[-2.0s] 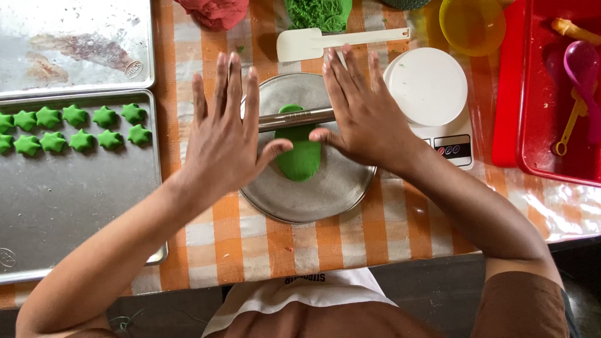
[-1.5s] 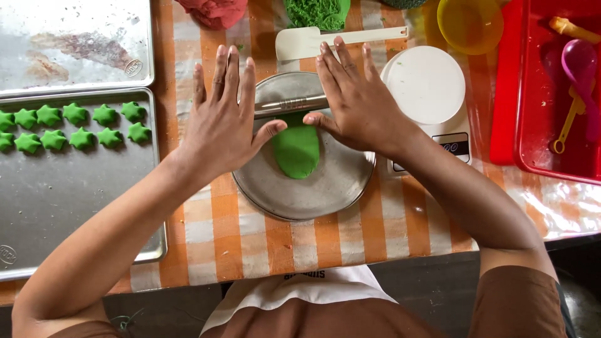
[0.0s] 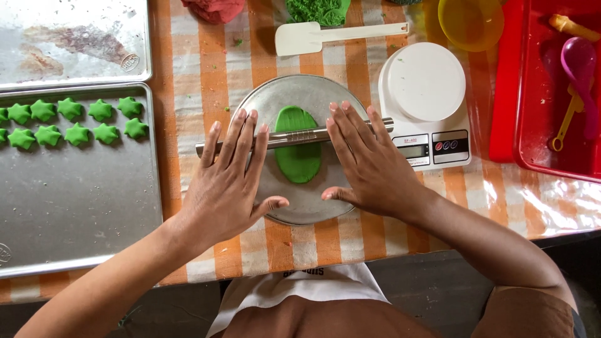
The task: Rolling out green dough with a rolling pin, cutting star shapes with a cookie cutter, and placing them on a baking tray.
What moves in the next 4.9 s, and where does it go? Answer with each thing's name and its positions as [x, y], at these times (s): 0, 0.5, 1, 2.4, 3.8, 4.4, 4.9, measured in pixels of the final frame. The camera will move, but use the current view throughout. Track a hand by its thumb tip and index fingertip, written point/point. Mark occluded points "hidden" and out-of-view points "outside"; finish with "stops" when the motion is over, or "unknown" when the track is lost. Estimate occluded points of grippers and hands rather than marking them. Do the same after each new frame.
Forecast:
steel rolling pin: [295, 138] [296, 142] [299, 151] [302, 176] [298, 145] [294, 125] [291, 109]
left hand: [290, 200]/[267, 127] [292, 178]/[258, 99] [292, 195]/[262, 121] [298, 259]/[274, 185] [297, 196]/[263, 118] [288, 157]/[255, 90] [284, 125]/[248, 61]
right hand: [319, 201]/[326, 120] [314, 180]/[331, 97] [317, 196]/[329, 116] [328, 255]/[336, 177] [319, 191]/[332, 112] [311, 155]/[322, 86] [304, 121]/[314, 60]

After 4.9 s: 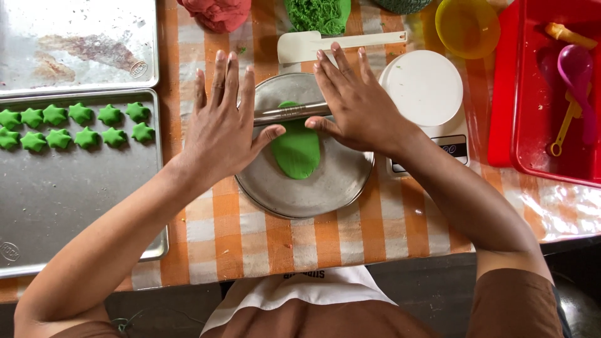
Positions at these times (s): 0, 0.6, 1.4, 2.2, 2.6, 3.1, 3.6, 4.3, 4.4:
steel rolling pin: [292, 114] [291, 101] [290, 120] [293, 136] [296, 148] [295, 162] [297, 173] [296, 152] [296, 148]
left hand: [285, 128]/[251, 67] [284, 116]/[250, 54] [288, 166]/[257, 98] [283, 162]/[251, 94] [286, 190]/[257, 121] [289, 226]/[262, 154] [292, 250]/[267, 177] [285, 201]/[258, 133] [285, 187]/[254, 124]
right hand: [305, 125]/[314, 66] [305, 115]/[315, 54] [314, 161]/[325, 85] [312, 157]/[326, 88] [318, 186]/[329, 113] [322, 221]/[335, 145] [326, 242]/[337, 172] [325, 190]/[330, 123] [322, 180]/[329, 114]

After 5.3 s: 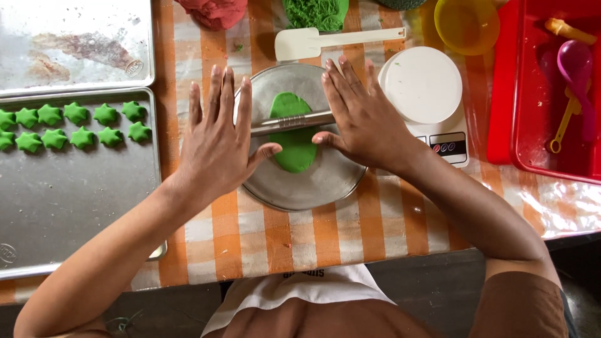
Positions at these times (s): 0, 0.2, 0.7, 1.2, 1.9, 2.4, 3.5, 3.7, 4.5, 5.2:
steel rolling pin: [292, 122] [292, 123] [288, 108] [287, 105] [286, 101] [287, 120] [293, 140] [294, 147] [296, 167] [293, 145]
left hand: [282, 147]/[246, 80] [285, 163]/[253, 92] [277, 122]/[245, 63] [278, 135]/[245, 72] [278, 128]/[242, 65] [282, 174]/[249, 103] [282, 190]/[255, 119] [283, 204]/[256, 133] [289, 251]/[261, 176] [285, 196]/[252, 126]
right hand: [311, 144]/[324, 76] [313, 156]/[325, 86] [304, 120]/[314, 57] [307, 134]/[319, 66] [305, 123]/[317, 57] [316, 172]/[325, 96] [319, 186]/[329, 113] [322, 200]/[331, 123] [329, 238]/[339, 168] [319, 191]/[332, 120]

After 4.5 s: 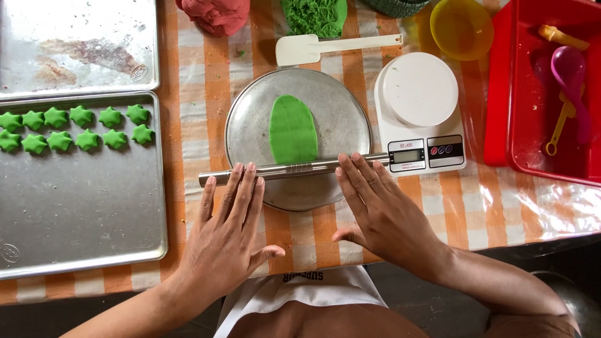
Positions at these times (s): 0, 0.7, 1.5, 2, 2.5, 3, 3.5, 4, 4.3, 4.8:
steel rolling pin: [296, 169] [293, 147] [291, 131] [292, 124] [288, 104] [287, 106] [288, 127] [290, 135] [292, 138] [294, 156]
left hand: [288, 252]/[261, 178] [285, 197]/[253, 130] [285, 164]/[250, 101] [287, 163]/[251, 98] [281, 114]/[243, 46] [282, 120]/[244, 53] [286, 170]/[255, 102] [283, 176]/[255, 105] [279, 161]/[251, 99] [284, 205]/[257, 137]
right hand: [328, 239]/[338, 170] [319, 192]/[331, 124] [310, 160]/[324, 93] [312, 160]/[325, 91] [303, 110]/[316, 45] [302, 119]/[316, 52] [313, 173]/[324, 97] [318, 175]/[329, 100] [314, 163]/[326, 94] [321, 205]/[332, 131]

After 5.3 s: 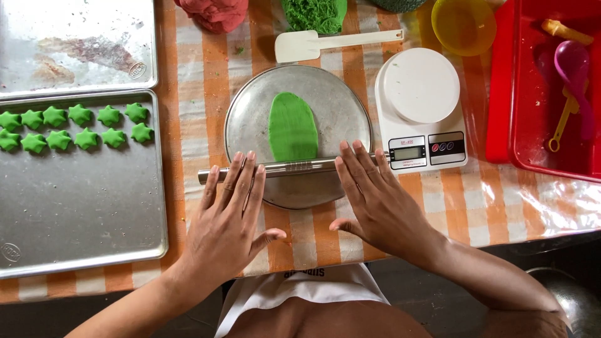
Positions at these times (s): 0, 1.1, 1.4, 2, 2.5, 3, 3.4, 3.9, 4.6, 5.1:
steel rolling pin: [295, 167] [293, 147] [292, 137] [292, 126] [288, 106] [286, 99] [288, 114] [288, 133] [290, 138] [292, 161]
left hand: [290, 235]/[262, 168] [288, 196]/[259, 126] [286, 175]/[255, 109] [283, 164]/[251, 99] [279, 116]/[241, 52] [277, 98]/[234, 29] [282, 138]/[247, 70] [285, 179]/[250, 110] [282, 161]/[249, 92] [285, 210]/[255, 139]
right hand: [326, 230]/[336, 159] [321, 186]/[333, 111] [316, 168]/[329, 99] [316, 163]/[327, 95] [305, 115]/[317, 51] [301, 99]/[312, 37] [308, 140]/[317, 72] [316, 182]/[324, 108] [308, 165]/[322, 95] [317, 212]/[330, 140]

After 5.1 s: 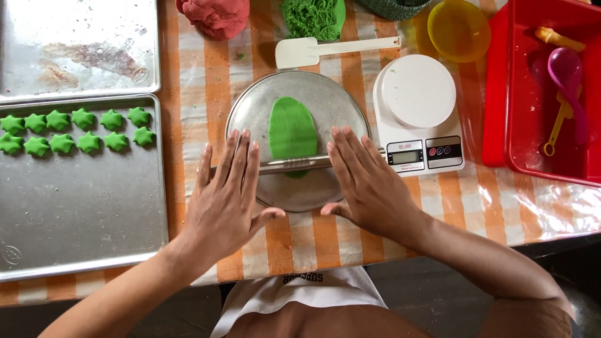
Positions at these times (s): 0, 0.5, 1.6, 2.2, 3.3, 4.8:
steel rolling pin: [293, 164] [293, 170] [290, 132] [286, 103] [290, 148] [293, 149]
left hand: [286, 213]/[256, 144] [290, 227]/[259, 157] [283, 158]/[254, 98] [276, 102]/[242, 26] [293, 213]/[263, 136] [282, 168]/[249, 102]
right hand: [318, 215]/[330, 144] [322, 226]/[332, 153] [312, 169]/[321, 99] [300, 103]/[310, 33] [320, 210]/[327, 136] [316, 171]/[331, 101]

